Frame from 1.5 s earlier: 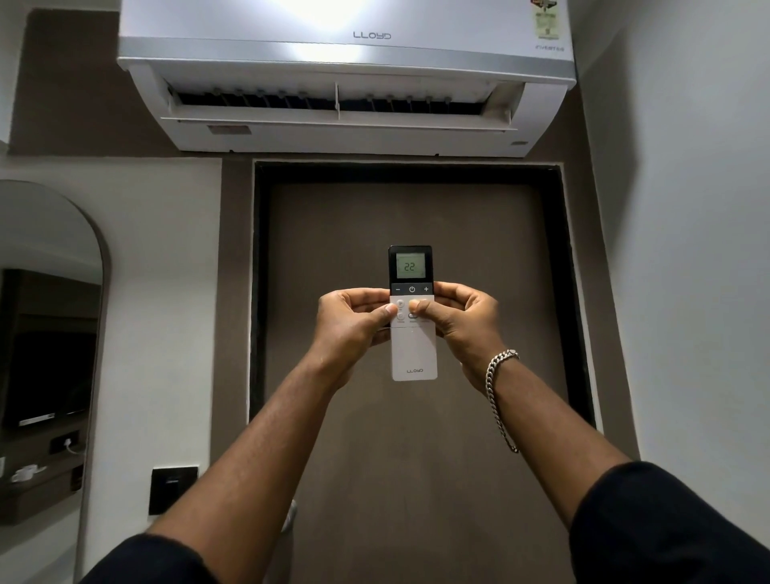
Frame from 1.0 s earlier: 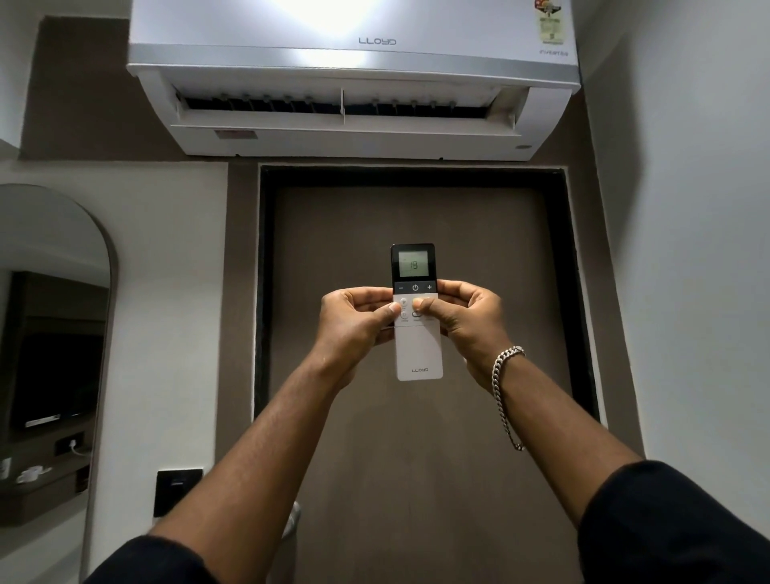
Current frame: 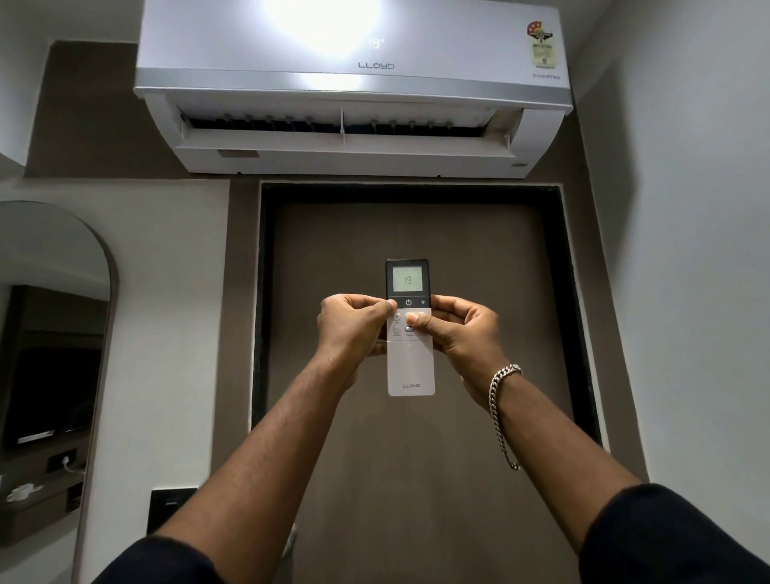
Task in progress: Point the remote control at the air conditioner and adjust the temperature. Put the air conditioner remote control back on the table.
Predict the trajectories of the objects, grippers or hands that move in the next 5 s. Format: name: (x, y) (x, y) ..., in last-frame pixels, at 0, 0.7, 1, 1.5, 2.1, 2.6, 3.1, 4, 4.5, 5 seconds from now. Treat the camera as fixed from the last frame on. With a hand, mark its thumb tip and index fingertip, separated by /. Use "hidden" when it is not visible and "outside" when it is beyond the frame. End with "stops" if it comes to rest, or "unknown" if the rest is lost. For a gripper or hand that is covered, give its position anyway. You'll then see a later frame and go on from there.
white air conditioner remote with black display: (409, 328) (411, 311) (407, 309) (408, 314) (411, 314) (409, 314) (414, 320) outside hidden hidden
left hand: (392, 301)/(384, 311) (390, 282)/(388, 292) (387, 281)/(385, 290) (390, 286)/(389, 297) (390, 287)/(390, 295) (393, 285)/(392, 294) (397, 294)/(395, 300) outside outside unknown
right hand: (411, 318)/(423, 302) (413, 302)/(424, 283) (411, 299)/(420, 279) (411, 306)/(421, 288) (413, 306)/(422, 287) (411, 308)/(420, 289) (417, 314)/(427, 295) outside unknown

